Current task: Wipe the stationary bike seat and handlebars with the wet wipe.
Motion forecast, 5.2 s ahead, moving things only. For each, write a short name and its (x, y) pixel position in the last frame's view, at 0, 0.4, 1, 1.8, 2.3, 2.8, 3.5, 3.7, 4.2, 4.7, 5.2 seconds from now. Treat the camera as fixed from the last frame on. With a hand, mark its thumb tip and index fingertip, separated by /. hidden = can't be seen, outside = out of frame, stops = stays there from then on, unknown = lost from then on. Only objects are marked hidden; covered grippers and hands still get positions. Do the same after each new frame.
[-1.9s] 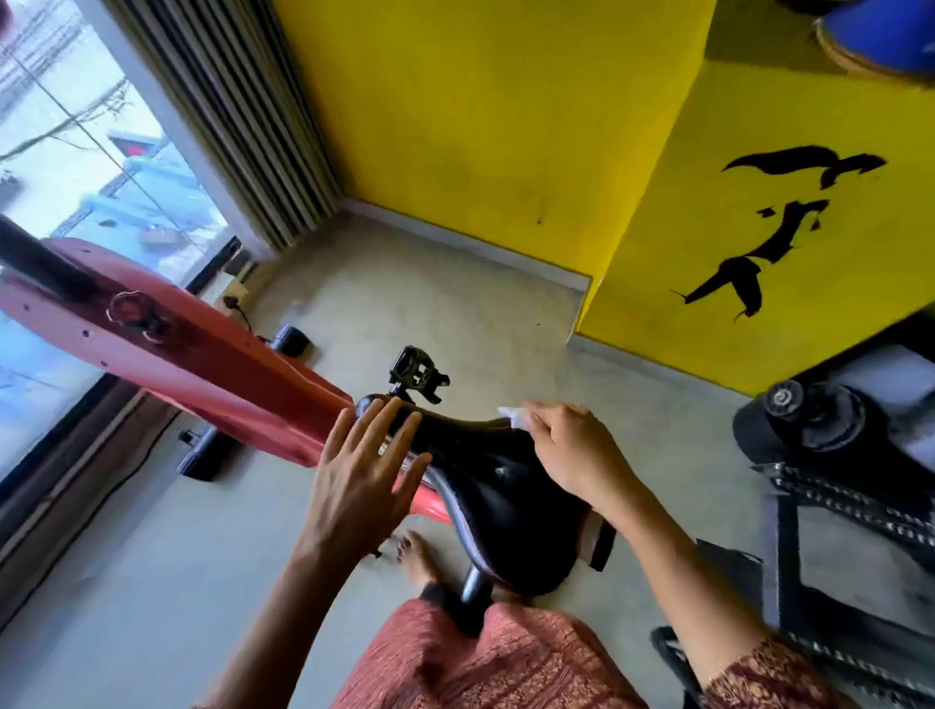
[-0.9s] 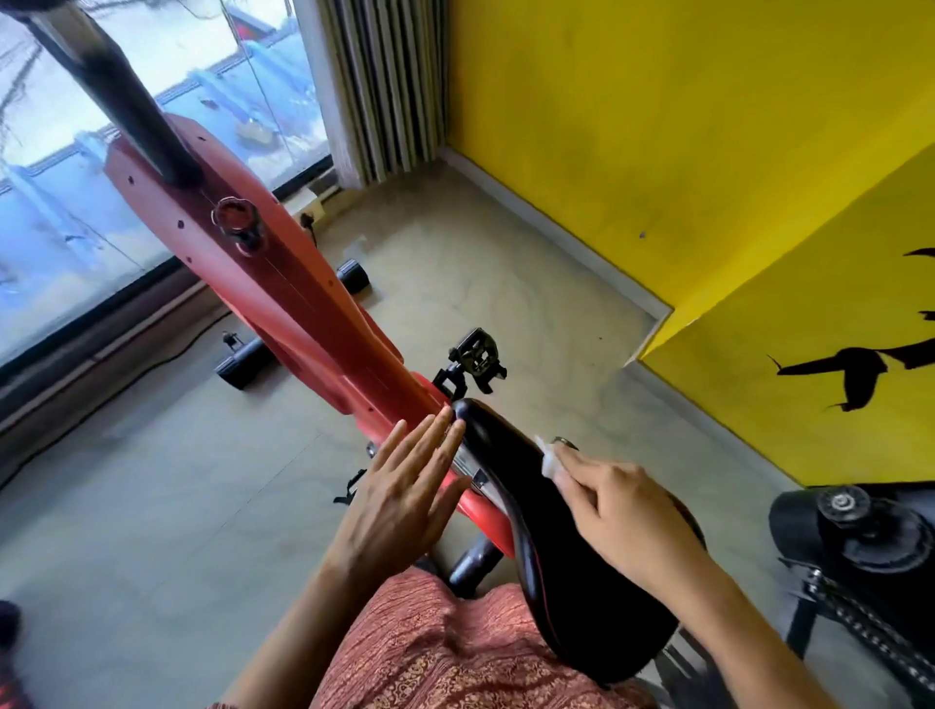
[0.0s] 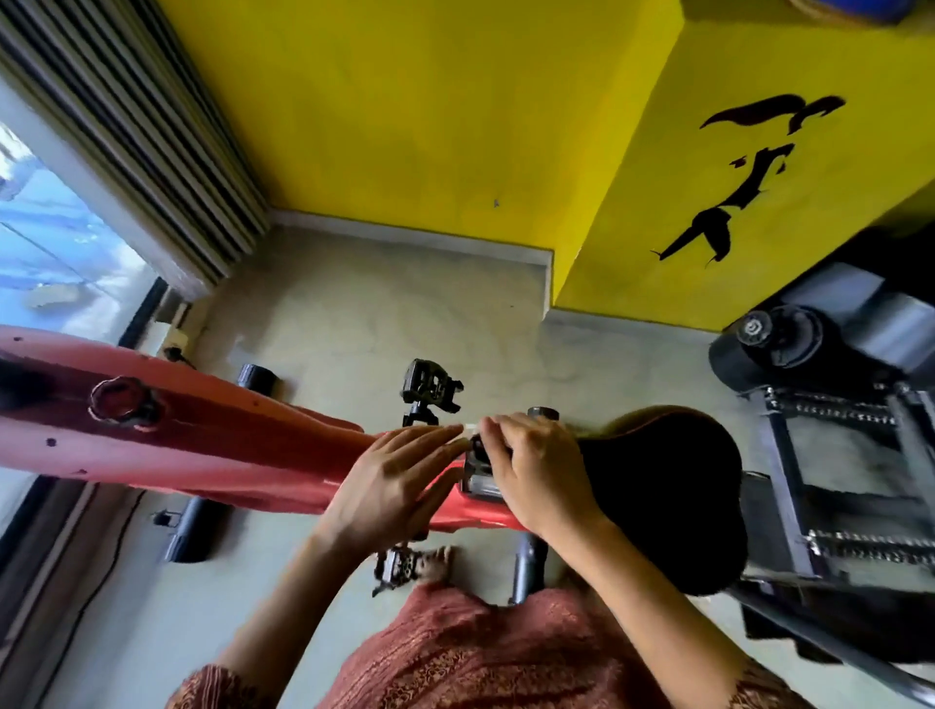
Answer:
white wet wipe: (473, 430) (555, 489) (612, 538) (730, 532) (728, 463) (697, 412) (597, 450) (677, 485) (604, 437) (550, 467) (692, 477)
left hand: (451, 465)/(456, 438) (461, 461)/(473, 423) (507, 472)/(525, 442) (607, 498)/(617, 470) (618, 487)/(619, 467) (605, 457)/(598, 444) (552, 478)/(554, 454) (534, 481)/(537, 454) (477, 468)/(483, 445) (470, 478)/(483, 454) (571, 508)/(571, 477)
right hand: (484, 416)/(485, 438) (589, 526)/(565, 486) (645, 578)/(615, 537) (728, 563)/(744, 528) (733, 477)/(725, 451) (699, 424)/(686, 407) (599, 497)/(598, 453) (672, 528)/(679, 487) (604, 463)/(598, 442) (554, 506)/(558, 475) (667, 525)/(672, 501)

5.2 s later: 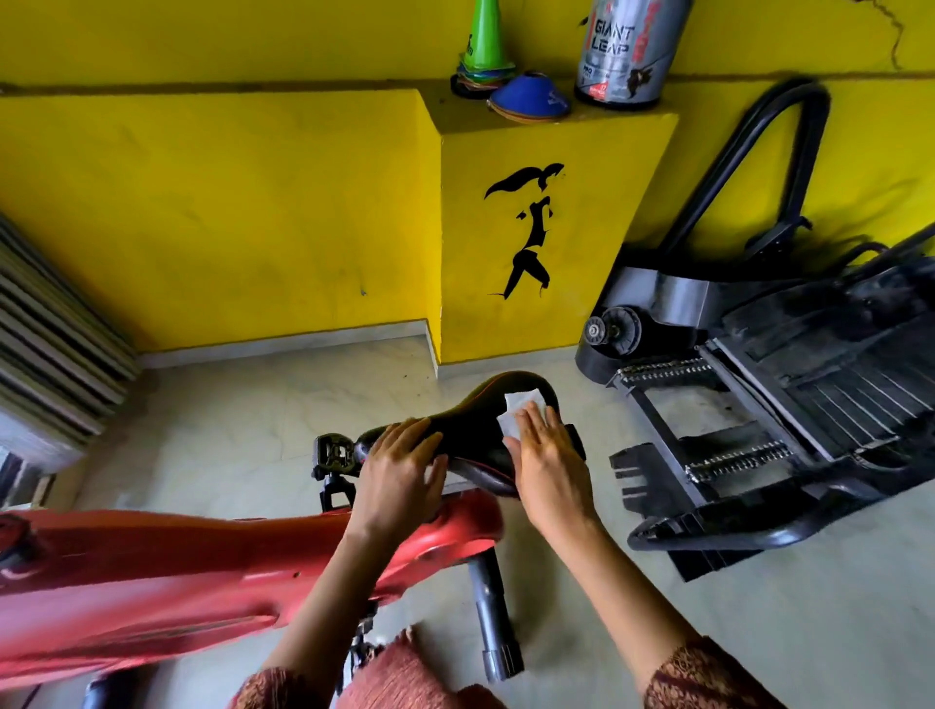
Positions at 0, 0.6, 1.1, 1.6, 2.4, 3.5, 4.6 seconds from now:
white wet wipe: (520, 409) (281, 453) outside hidden hidden hidden hidden
left hand: (440, 458)/(438, 440) (143, 541)/(134, 527) unknown
right hand: (514, 447)/(518, 434) (266, 452)/(276, 445) unknown

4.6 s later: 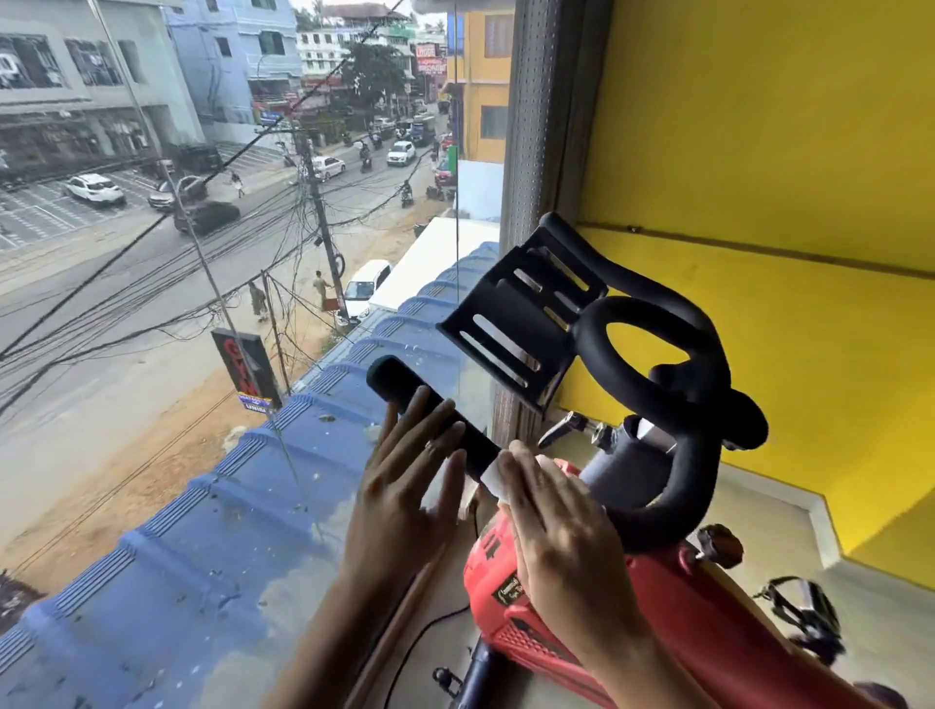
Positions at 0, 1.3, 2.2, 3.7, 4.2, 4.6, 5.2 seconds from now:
white wet wipe: (495, 478) (694, 434) (701, 433) (433, 341) (566, 502) (684, 480) (672, 487)
left hand: (461, 452)/(465, 431) (649, 523)/(617, 502) (644, 523)/(623, 500) (420, 419)/(370, 361) (526, 504)/(492, 437) (654, 529)/(597, 472) (683, 502)/(615, 480)
right hand: (526, 510)/(519, 457) (718, 435)/(680, 404) (712, 451)/(684, 409) (418, 358)/(406, 346) (544, 480)/(525, 453) (702, 487)/(668, 451) (698, 484)/(674, 451)

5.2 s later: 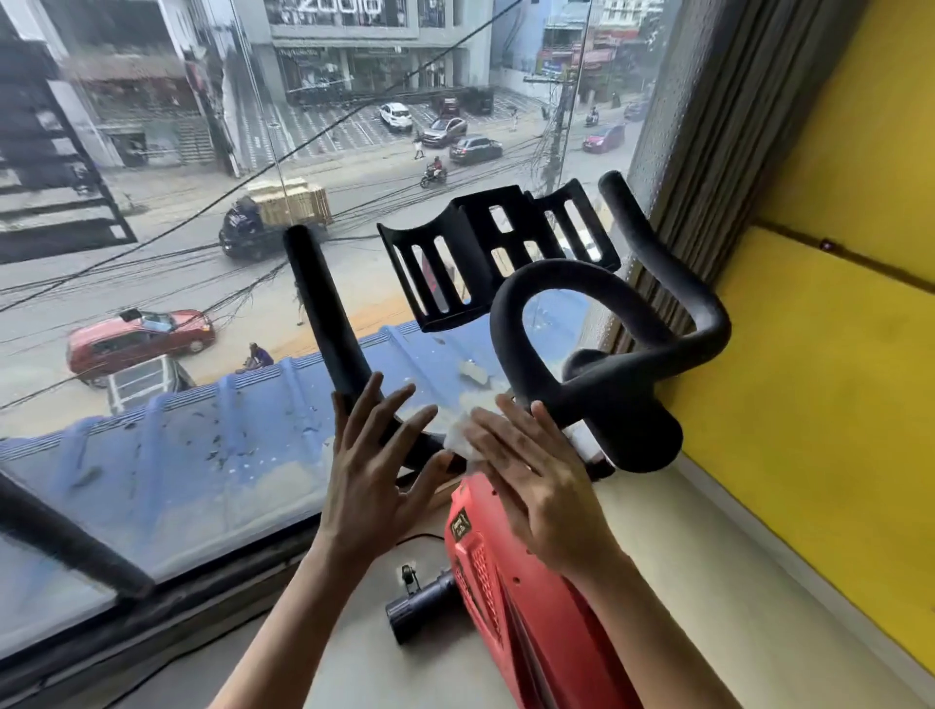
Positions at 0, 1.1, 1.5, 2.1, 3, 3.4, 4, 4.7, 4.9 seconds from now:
white wet wipe: (466, 433) (494, 291) (510, 280) (589, 271) (645, 321) (582, 326) (539, 408) (643, 343) (605, 371)
left hand: (447, 440)/(432, 406) (474, 307)/(462, 295) (521, 268)/(504, 226) (570, 293)/(547, 234) (608, 344)/(549, 278) (566, 415)/(514, 350) (515, 452)/(486, 411) (579, 418)/(573, 383) (573, 414)/(571, 383)
right hand: (499, 448)/(491, 406) (511, 303)/(493, 279) (558, 286)/(511, 244) (614, 284)/(575, 264) (659, 344)/(647, 315) (590, 329)/(566, 314) (560, 405)/(524, 384) (664, 354)/(652, 338) (646, 398)/(621, 359)

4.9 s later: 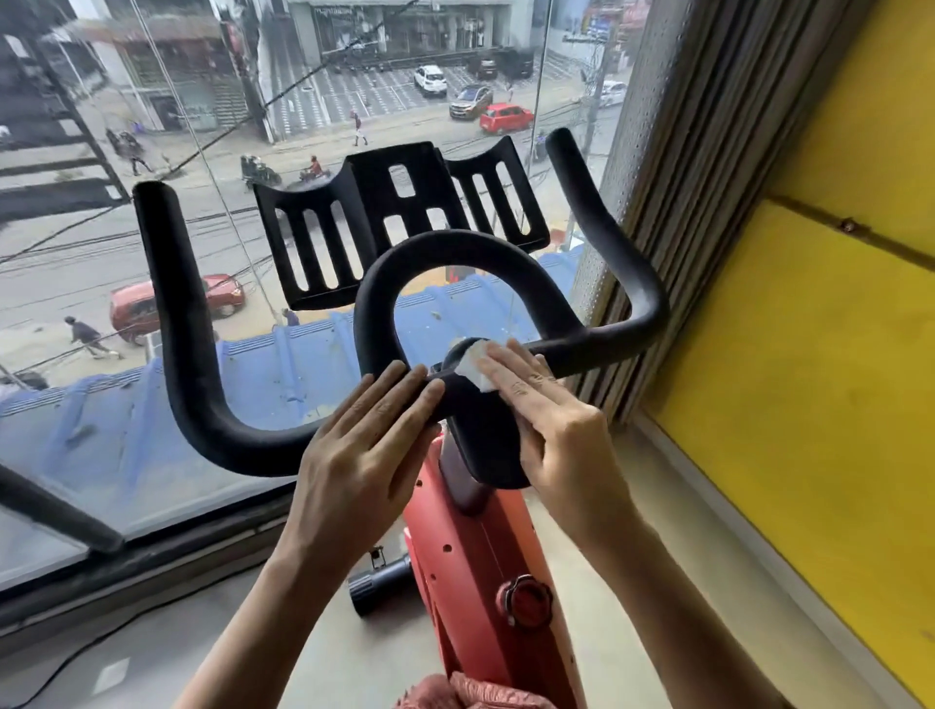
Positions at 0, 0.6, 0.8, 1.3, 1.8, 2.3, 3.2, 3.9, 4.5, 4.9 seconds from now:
white wet wipe: (476, 365) (483, 438) (530, 440) (536, 407) (523, 425) (423, 249) (470, 229) (540, 299) (375, 146) (394, 228)
left hand: (426, 416)/(428, 379) (424, 411)/(428, 376) (424, 414)/(428, 377) (423, 415)/(427, 377) (424, 417)/(428, 377) (400, 334)/(354, 278) (453, 270)/(454, 212) (550, 358)/(510, 293) (383, 208)/(340, 152) (373, 203)/(341, 138)
right hand: (523, 400)/(497, 353) (530, 494)/(497, 442) (583, 470)/(548, 424) (553, 445)/(541, 405) (539, 469)/(523, 433) (447, 286)/(416, 247) (489, 239)/(470, 210) (567, 342)/(539, 293) (410, 170)/(372, 132) (441, 228)/(393, 243)

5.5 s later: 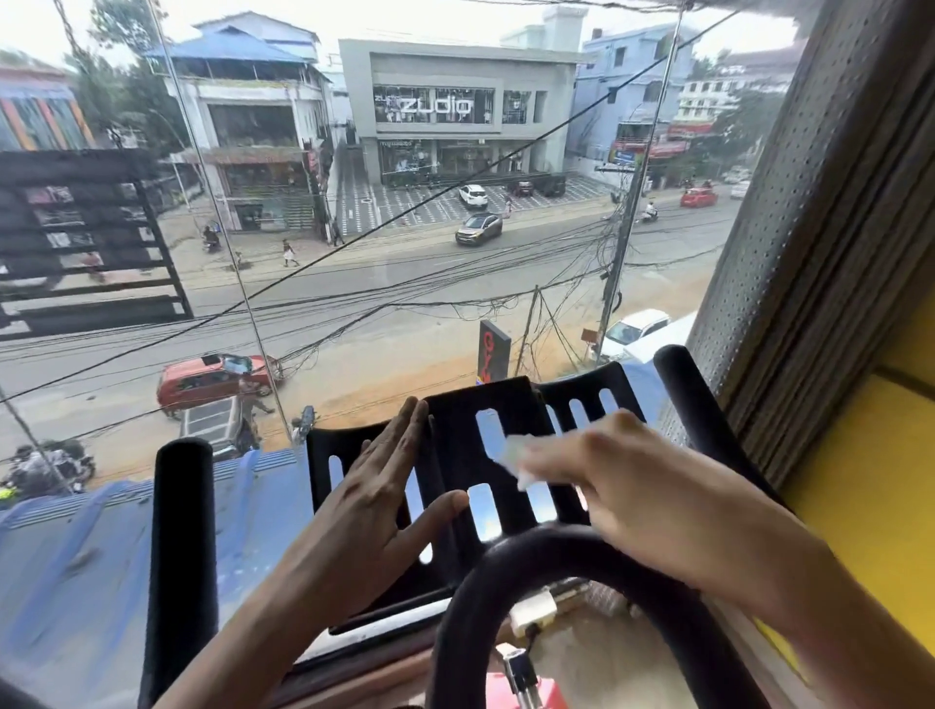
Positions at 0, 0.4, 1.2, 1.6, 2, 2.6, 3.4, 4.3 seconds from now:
white wet wipe: (516, 459) (488, 391) (463, 453) (478, 413) (511, 503) (447, 457) (344, 432) (400, 466)
left hand: (466, 508)/(427, 390) (464, 514)/(427, 395) (462, 506)/(426, 394) (462, 507)/(425, 395) (474, 534)/(424, 398) (371, 487)/(352, 402) (320, 498)/(311, 431) (320, 498)/(308, 433)
right hand: (576, 462)/(501, 441) (552, 438)/(476, 395) (481, 473)/(443, 410) (485, 448)/(452, 407) (524, 467)/(498, 482) (457, 453)/(434, 451) (375, 471)/(326, 460) (416, 537)/(379, 563)

